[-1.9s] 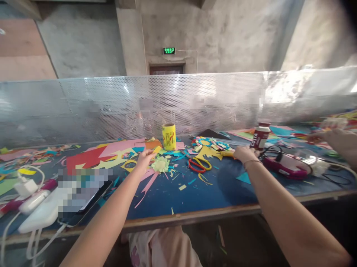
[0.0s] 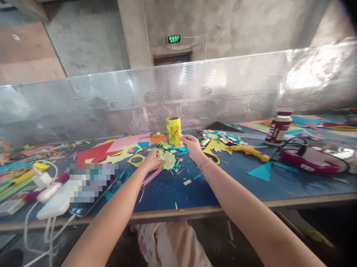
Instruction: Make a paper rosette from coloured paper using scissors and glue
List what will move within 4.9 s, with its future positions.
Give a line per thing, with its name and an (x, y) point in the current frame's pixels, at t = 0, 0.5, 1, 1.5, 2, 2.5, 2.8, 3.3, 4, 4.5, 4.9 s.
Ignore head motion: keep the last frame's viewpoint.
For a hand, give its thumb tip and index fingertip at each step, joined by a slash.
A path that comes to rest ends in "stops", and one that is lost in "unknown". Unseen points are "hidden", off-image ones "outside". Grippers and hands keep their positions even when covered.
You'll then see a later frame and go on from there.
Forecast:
pale green paper rosette with pink tails: (167, 159) (166, 155) (167, 155) (166, 156) (164, 149) (164, 145) (164, 144) (168, 147) (169, 149) stops
small folded yellow paper strip: (179, 141) (183, 136) (183, 134) (182, 134) (183, 132) (184, 133) (184, 135) (179, 137) (177, 137) stops
left hand: (166, 162)/(160, 152) (165, 154)/(159, 145) (165, 153)/(162, 146) (164, 152)/(160, 149) (161, 147)/(158, 143) (163, 147)/(160, 142) (163, 147)/(161, 140) (167, 149)/(164, 142) (168, 149)/(164, 142) (169, 150)/(165, 145) (168, 150)/(165, 145)
right hand: (178, 137)/(182, 140) (184, 133)/(186, 135) (185, 133)/(187, 134) (185, 134)/(187, 134) (185, 132)/(187, 133) (182, 135)/(185, 135) (182, 136)/(187, 137) (177, 138)/(182, 138) (179, 137)/(179, 136) (176, 139)/(177, 138) (176, 140)/(178, 139)

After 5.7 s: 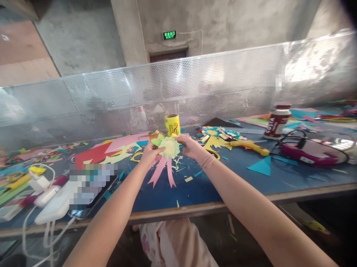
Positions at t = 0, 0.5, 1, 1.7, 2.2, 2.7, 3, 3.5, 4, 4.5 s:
pale green paper rosette with pink tails: (170, 148) (169, 148) (169, 147) (168, 146) (166, 146) (164, 142) (164, 141) (162, 143) (165, 142) (165, 142)
small folded yellow paper strip: (174, 136) (174, 136) (174, 135) (172, 134) (171, 136) (172, 148) (172, 148) (168, 151) (169, 154) (170, 154)
right hand: (174, 139)/(176, 138) (174, 137)/(175, 137) (178, 133)/(177, 136) (175, 137)/(175, 137) (169, 144)/(171, 142) (174, 142)/(168, 145) (175, 142)/(168, 144) (174, 146)/(165, 146) (165, 147)/(169, 137) (166, 147)/(169, 138)

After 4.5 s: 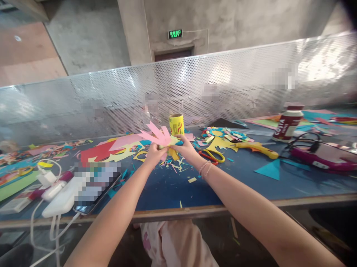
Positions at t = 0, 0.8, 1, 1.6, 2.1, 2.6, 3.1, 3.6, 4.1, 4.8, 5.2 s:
small folded yellow paper strip: (173, 154) (172, 154) (172, 155) (173, 153) (171, 150) (172, 149) (172, 149) (176, 146) hidden hidden hidden
left hand: (169, 148)/(169, 144) (168, 148)/(167, 147) (167, 148)/(167, 146) (166, 146)/(165, 146) (164, 143)/(162, 144) (165, 144)/(162, 144) (166, 145)/(164, 146) (155, 139)/(155, 140) (163, 141)/(162, 143) (160, 141)/(161, 141) (160, 142)/(161, 142)
right hand: (170, 147)/(173, 138) (169, 146)/(172, 139) (169, 146)/(171, 139) (169, 147)/(172, 139) (170, 148)/(173, 142) (169, 147)/(172, 145) (169, 146)/(173, 144) (175, 143)/(179, 142) (175, 143)/(175, 143) (172, 145)/(167, 145) (174, 144)/(172, 145)

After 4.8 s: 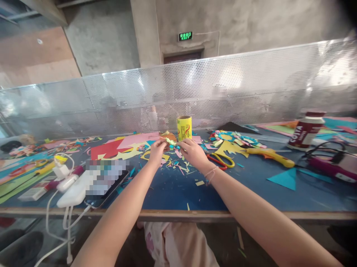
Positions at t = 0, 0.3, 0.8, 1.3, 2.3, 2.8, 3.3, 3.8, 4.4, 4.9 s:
pale green paper rosette with pink tails: (172, 142) (173, 144) (179, 140) (178, 141) (184, 139) (188, 134) (188, 130) (185, 133) (182, 152) (183, 155)
left hand: (168, 143)/(169, 142) (168, 143)/(169, 143) (161, 142)/(161, 144) (157, 142)/(153, 139) (144, 138)/(150, 140) (157, 141)/(154, 136) (159, 144)/(158, 140) (163, 142)/(161, 140) (165, 144)/(164, 141) (172, 148)/(166, 145)
right hand: (180, 147)/(175, 146) (182, 146)/(179, 147) (187, 143)/(191, 144) (190, 143)/(192, 145) (191, 142)/(197, 144) (191, 138)/(197, 141) (193, 137)/(198, 138) (192, 138)/(196, 139) (188, 152)/(189, 149) (177, 150)/(173, 148)

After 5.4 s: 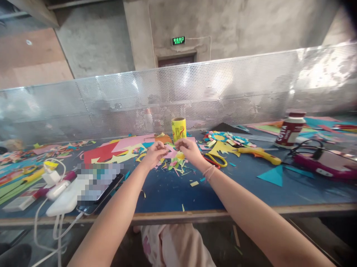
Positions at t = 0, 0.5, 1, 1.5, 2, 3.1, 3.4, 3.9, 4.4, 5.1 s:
pale green paper rosette with pink tails: (176, 156) (176, 156) (176, 156) (185, 158) (181, 155) (176, 149) (176, 147) (176, 146) (169, 140) (166, 137)
small folded yellow paper strip: hidden hidden hidden hidden hidden (171, 140) (170, 140) (172, 141) (159, 135) (155, 134)
left hand: (168, 151)/(162, 148) (170, 151)/(168, 149) (160, 146)/(158, 148) (180, 163)/(179, 154) (183, 163)/(181, 156) (171, 150)/(172, 149) (168, 149)/(169, 147) (169, 149)/(171, 148) (162, 143)/(160, 140) (163, 141)/(161, 139)
right hand: (181, 149)/(176, 145) (186, 143)/(183, 142) unknown

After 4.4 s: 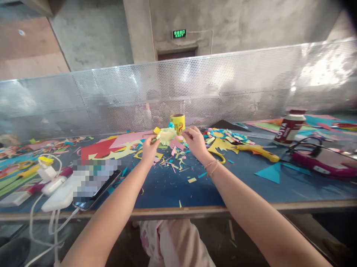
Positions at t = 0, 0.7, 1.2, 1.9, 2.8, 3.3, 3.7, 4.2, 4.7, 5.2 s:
pale green paper rosette with pink tails: (167, 136) (164, 132) (161, 131) (172, 138) (174, 160) stops
small folded yellow paper strip: (157, 131) (153, 129) (149, 130) (165, 136) hidden hidden hidden hidden hidden hidden
left hand: (160, 139)/(158, 136) (161, 137)/(159, 135) (157, 136)/(154, 137) (160, 141)/(162, 141) (165, 145)/(167, 144) (163, 144)/(166, 140) (162, 143)/(163, 140) (163, 146)/(166, 142) stops
right hand: (182, 134)/(180, 136) (165, 146)/(165, 145) (172, 141)/(180, 146) (199, 123)/(197, 131) (177, 143)/(173, 145) (168, 156)/(166, 152) (168, 156)/(167, 157) (174, 141)/(173, 145) (171, 146)/(169, 148) (173, 144)/(172, 146)

